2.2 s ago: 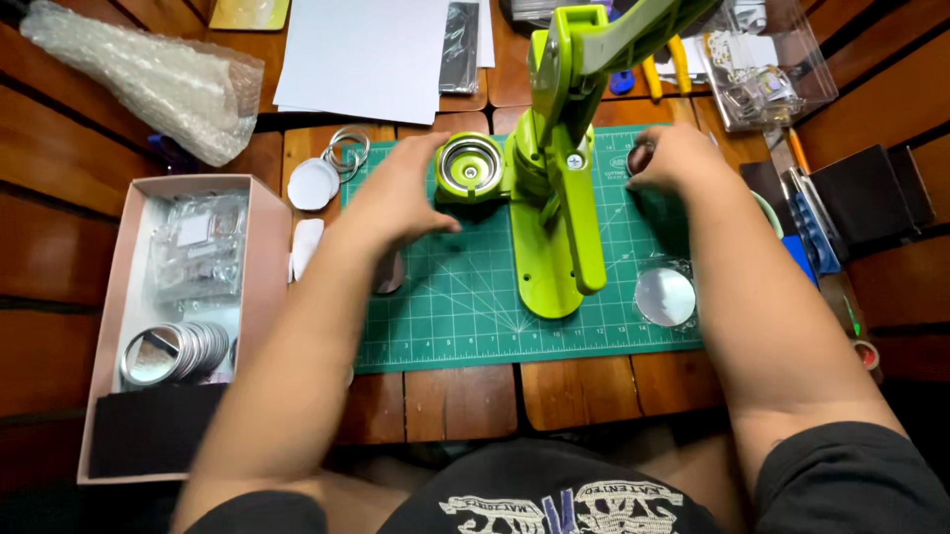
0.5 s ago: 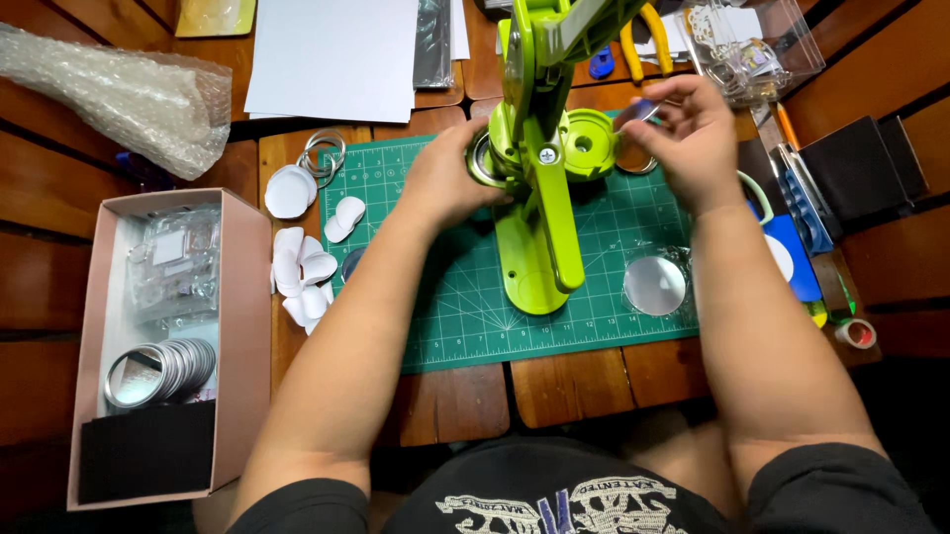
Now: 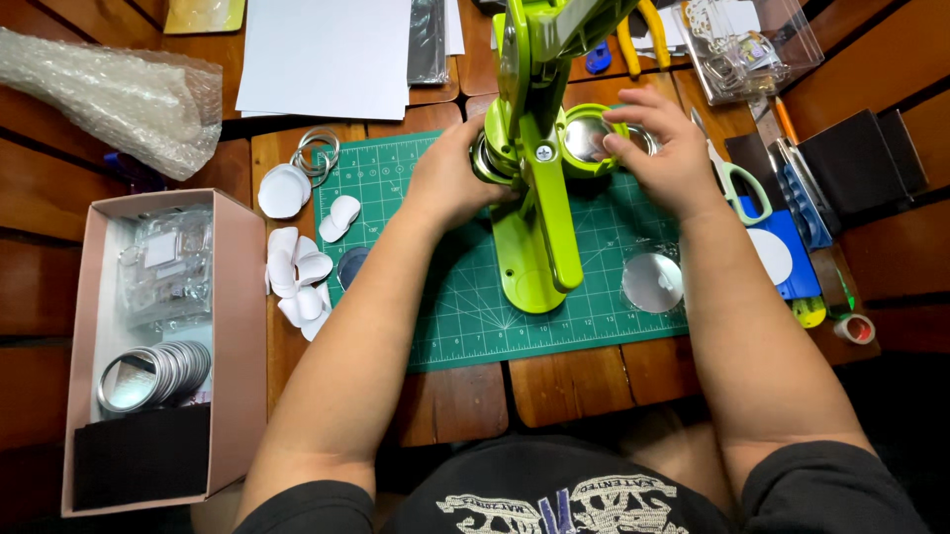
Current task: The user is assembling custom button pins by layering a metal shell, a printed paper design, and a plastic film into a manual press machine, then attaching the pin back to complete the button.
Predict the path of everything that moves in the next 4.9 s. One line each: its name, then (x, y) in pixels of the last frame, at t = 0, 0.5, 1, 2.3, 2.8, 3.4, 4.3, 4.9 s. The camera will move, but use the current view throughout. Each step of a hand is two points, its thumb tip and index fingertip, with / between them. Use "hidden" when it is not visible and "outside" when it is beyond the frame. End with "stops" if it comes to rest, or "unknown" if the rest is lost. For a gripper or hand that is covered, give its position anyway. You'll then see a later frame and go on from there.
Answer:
purple printed paper circle: hidden hidden (755, 254) (786, 232) (662, 255) (595, 215) (590, 138) (595, 138)
left hand: (515, 197)/(503, 119) (518, 198)/(503, 112) (512, 197)/(487, 135) (480, 229)/(460, 206) (614, 293)/(606, 249) (553, 221)/(553, 227) (501, 225)/(503, 229) (522, 234)/(524, 239)
right hand: (611, 137)/(608, 117) (700, 155)/(709, 124) (740, 278)/(758, 254) (811, 247)/(811, 247) (694, 247)/(695, 239) (623, 225)/(625, 220) (591, 155)/(591, 122) (613, 128)/(619, 99)

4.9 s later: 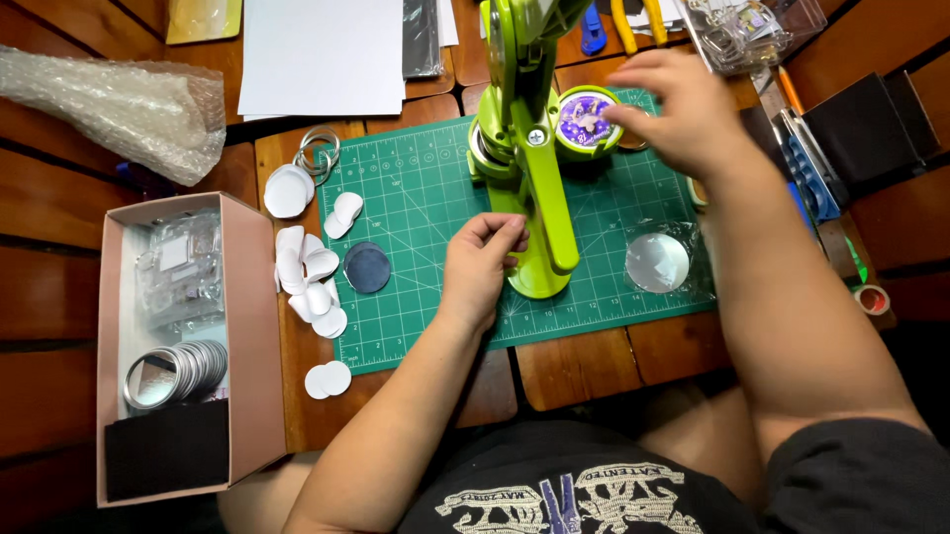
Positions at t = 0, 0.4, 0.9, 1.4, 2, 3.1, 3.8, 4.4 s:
clear bag of film circles: (659, 261) (659, 261) (656, 251) (637, 267) (631, 261) (638, 256) (644, 258) (634, 251)
left hand: (519, 220)/(521, 226) (585, 243)/(580, 239) (624, 271)/(621, 249) (619, 254)/(619, 231) (621, 251)/(623, 234) (624, 253)/(630, 229) (625, 249)/(631, 223) (615, 244)/(622, 220)
right hand: (604, 109)/(609, 79) (693, 263)/(719, 242) (683, 254)/(690, 207) (707, 217)/(691, 215) (647, 246)/(658, 234) (669, 241)/(664, 220) (683, 241)/(679, 220) (699, 222)/(702, 203)

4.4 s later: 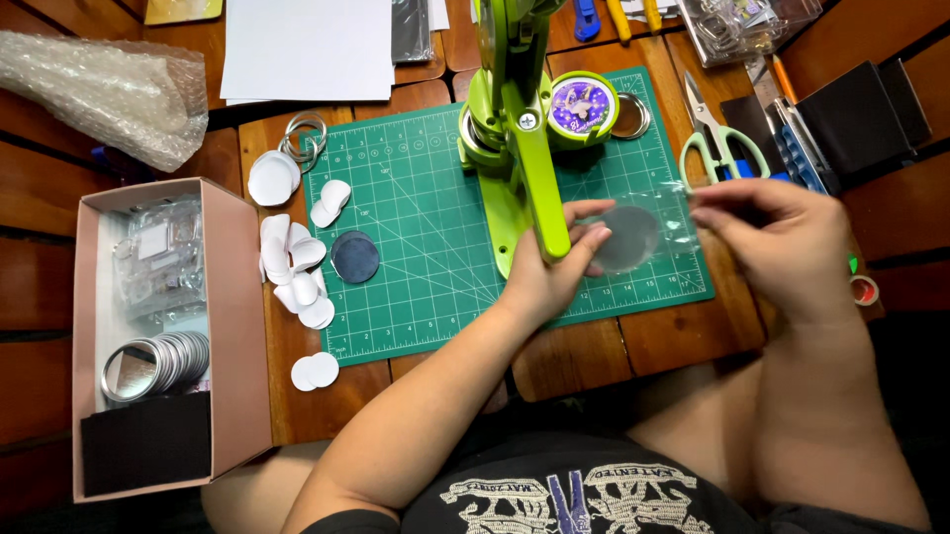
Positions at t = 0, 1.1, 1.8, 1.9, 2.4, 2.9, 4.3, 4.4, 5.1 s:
clear plastic film circle: (668, 212) (585, 106) (576, 108) (575, 108) (579, 107) hidden hidden hidden hidden
green rotating press die holder: (478, 136) (478, 136) (478, 136) (478, 136) (478, 139) (426, 143) (428, 137) (403, 139) (403, 139)
green press lever: (528, 15) (528, 15) (528, 15) (528, 15) (528, 15) (528, 15) (528, 15) (528, 15) outside
left hand: (607, 234)/(614, 209) (598, 281)/(594, 231) (542, 270)/(536, 234) (540, 270)/(535, 235) (537, 265)/(532, 230) (516, 257)/(508, 229) (488, 147)/(453, 49) (469, 129)/(437, 51) (525, 187)/(546, 222)
right hand: (692, 211)/(696, 192) (607, 77)/(622, 54) (578, 112)/(586, 86) (578, 111)/(586, 87) (618, 95)/(611, 83) (549, 116)/(541, 102) (569, 119)/(560, 86) (605, 66)/(593, 36) outside

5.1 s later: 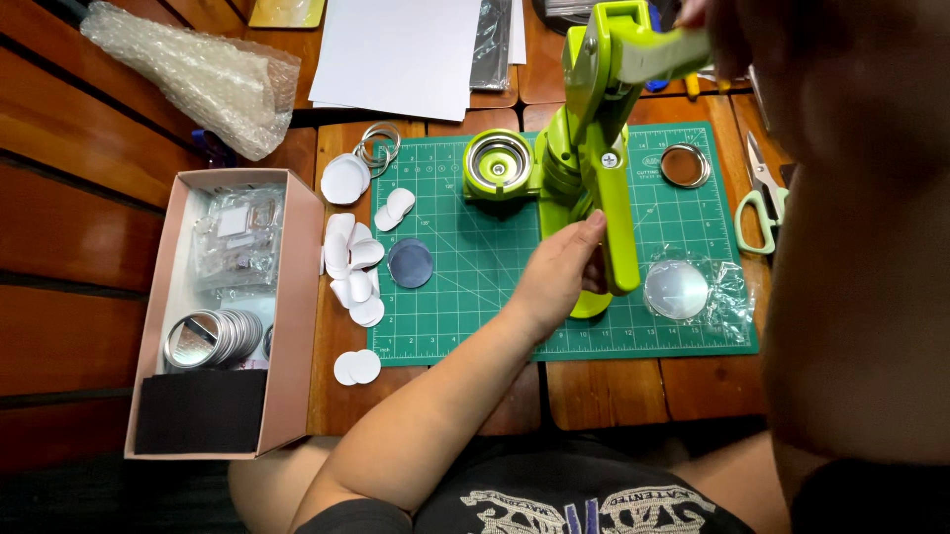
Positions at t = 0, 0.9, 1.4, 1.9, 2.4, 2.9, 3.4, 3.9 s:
green press lever: (668, 52) (636, 92) (636, 100) (625, 106) (634, 115) (630, 130) stops
left hand: (598, 217)/(610, 252) (660, 84)/(676, 127) (677, 108)/(692, 132) (656, 134)/(671, 170) (684, 158)/(688, 194) (675, 172)/(632, 208) stops
right hand: outside/(710, 14) (762, 167)/(689, 182) (754, 231)/(693, 233) (642, 238)/(657, 282) (672, 304)/(649, 292) (663, 321)/(644, 308) stops

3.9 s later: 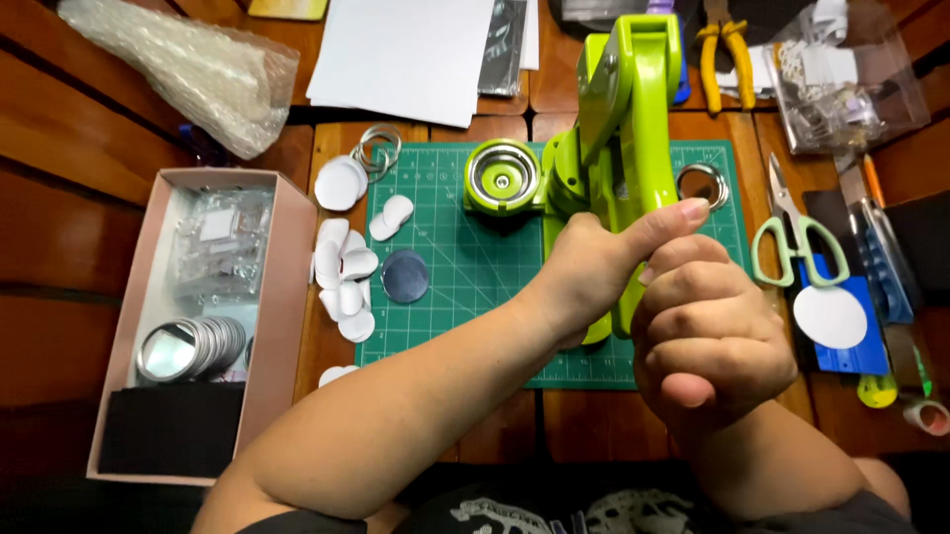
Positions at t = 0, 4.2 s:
green press lever: (655, 166) (729, 46)
left hand: (700, 210)/(653, 247) (429, 304)/(401, 260)
right hand: (690, 398)/(659, 368) (690, 324)/(705, 318)

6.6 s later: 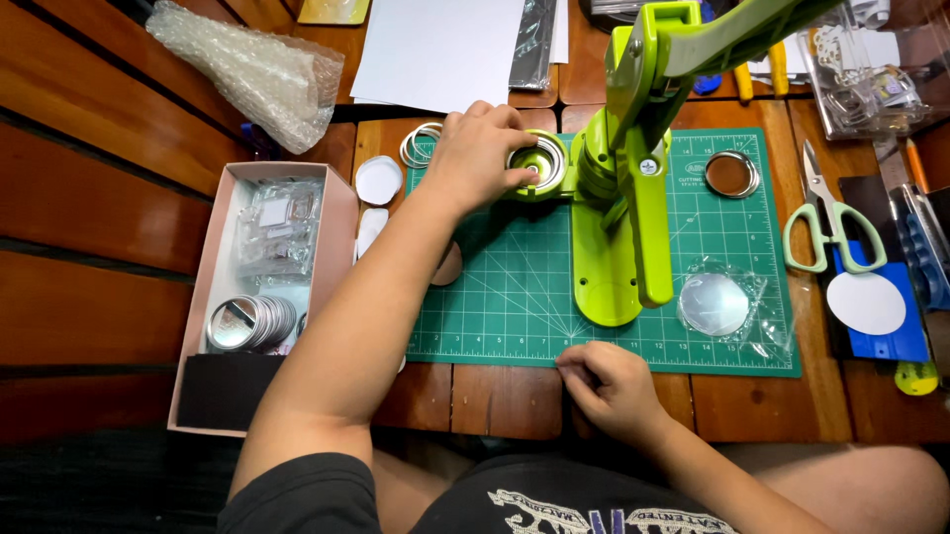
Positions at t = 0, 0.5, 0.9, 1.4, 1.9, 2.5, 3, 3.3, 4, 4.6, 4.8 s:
small white adhesive disc: hidden hidden hidden hidden hidden hidden hidden (387, 313) (430, 260) (485, 216) (489, 215)
left hand: (539, 181)/(534, 143) (536, 182)/(529, 145) (548, 173)/(535, 172) (541, 177)/(527, 180) (521, 176)/(534, 158) (447, 264)/(443, 226) (433, 269)/(405, 230) (384, 241)/(353, 217) (416, 251)/(411, 241) (478, 227)/(479, 222) (482, 225)/(482, 221)
right hand: (565, 368)/(560, 367) (565, 368)/(559, 367) (565, 369)/(559, 367) (565, 370)/(561, 368) (565, 369)/(561, 368) (558, 371)/(553, 366) (482, 304)/(476, 291) (383, 370)/(377, 345) (436, 263)/(439, 247) (482, 239)/(491, 224) (483, 238)/(493, 222)

